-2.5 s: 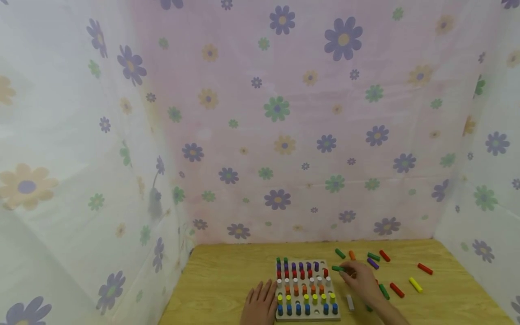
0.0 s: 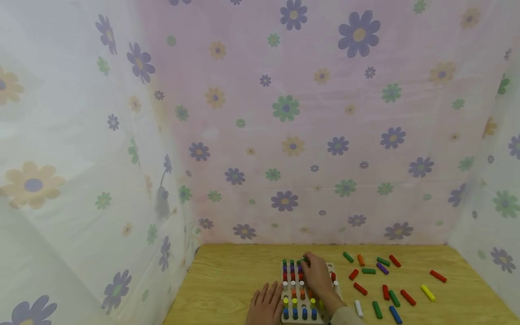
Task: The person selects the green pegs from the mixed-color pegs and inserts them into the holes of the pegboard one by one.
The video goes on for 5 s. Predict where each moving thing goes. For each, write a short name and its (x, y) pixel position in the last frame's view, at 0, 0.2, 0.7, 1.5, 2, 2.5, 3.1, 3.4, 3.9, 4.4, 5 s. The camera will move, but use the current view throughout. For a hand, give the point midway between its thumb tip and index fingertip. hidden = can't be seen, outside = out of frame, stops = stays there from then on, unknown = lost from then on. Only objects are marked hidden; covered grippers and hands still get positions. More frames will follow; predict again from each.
right hand: (296, 259) (296, 260) (296, 261) (294, 261) (294, 262) (293, 262) (293, 263) (294, 261) (307, 263) (340, 271) (369, 269)

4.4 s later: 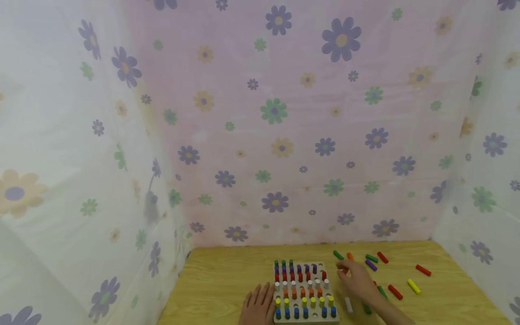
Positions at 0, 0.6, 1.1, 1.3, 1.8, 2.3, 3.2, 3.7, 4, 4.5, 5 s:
green wooden peg: (372, 258) (372, 258) (372, 258) (372, 258) (372, 258) (370, 257) (372, 257) (375, 254) (374, 255) (357, 255) (339, 259)
right hand: (330, 269) (358, 266) (371, 259) (371, 258) (370, 258) (369, 260) (370, 263) (372, 258) (370, 258) (354, 260) (336, 261)

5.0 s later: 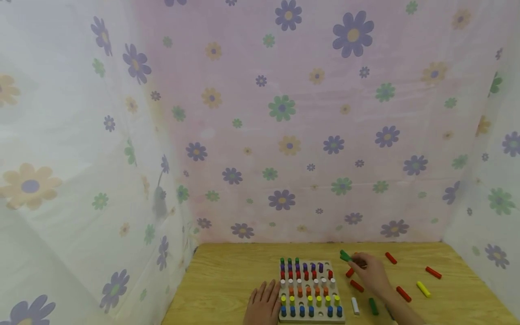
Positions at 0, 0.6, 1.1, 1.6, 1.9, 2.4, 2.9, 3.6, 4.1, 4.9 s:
green wooden peg: (346, 258) (330, 261) (320, 261) (311, 256) (307, 257) stops
right hand: (343, 261) (325, 262) (315, 261) (306, 257) (302, 256) (301, 258) (302, 259) (301, 259) stops

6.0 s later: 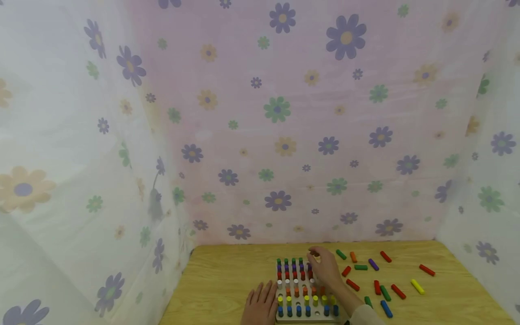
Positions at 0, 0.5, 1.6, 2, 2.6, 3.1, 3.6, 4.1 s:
right hand: (301, 252) (321, 256) (369, 278) (377, 288) (380, 294) (383, 298) stops

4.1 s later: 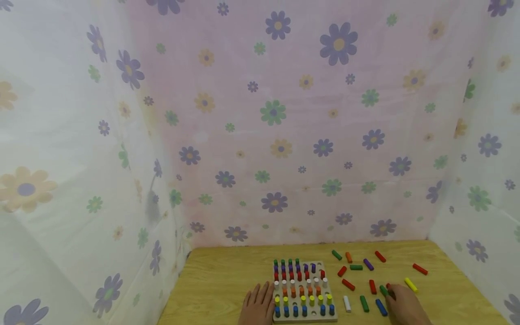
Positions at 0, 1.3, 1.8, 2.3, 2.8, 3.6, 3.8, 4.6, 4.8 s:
green wooden peg: (384, 292) (350, 274) (336, 268) (327, 265) (316, 262) (306, 257) (304, 257) (305, 261) (305, 262)
right hand: (380, 298) (345, 276) (332, 269) (322, 265) (311, 261) (301, 256) stops

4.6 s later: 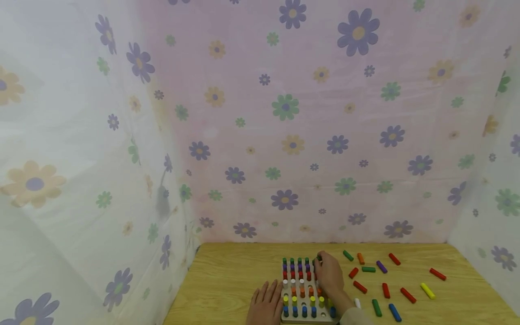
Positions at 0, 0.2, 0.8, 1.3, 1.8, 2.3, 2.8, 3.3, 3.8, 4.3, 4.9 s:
right hand: (311, 257) (311, 257) (312, 257) (308, 258) (308, 258) (311, 255) (323, 254) (344, 258) (364, 273) (368, 296) (368, 305)

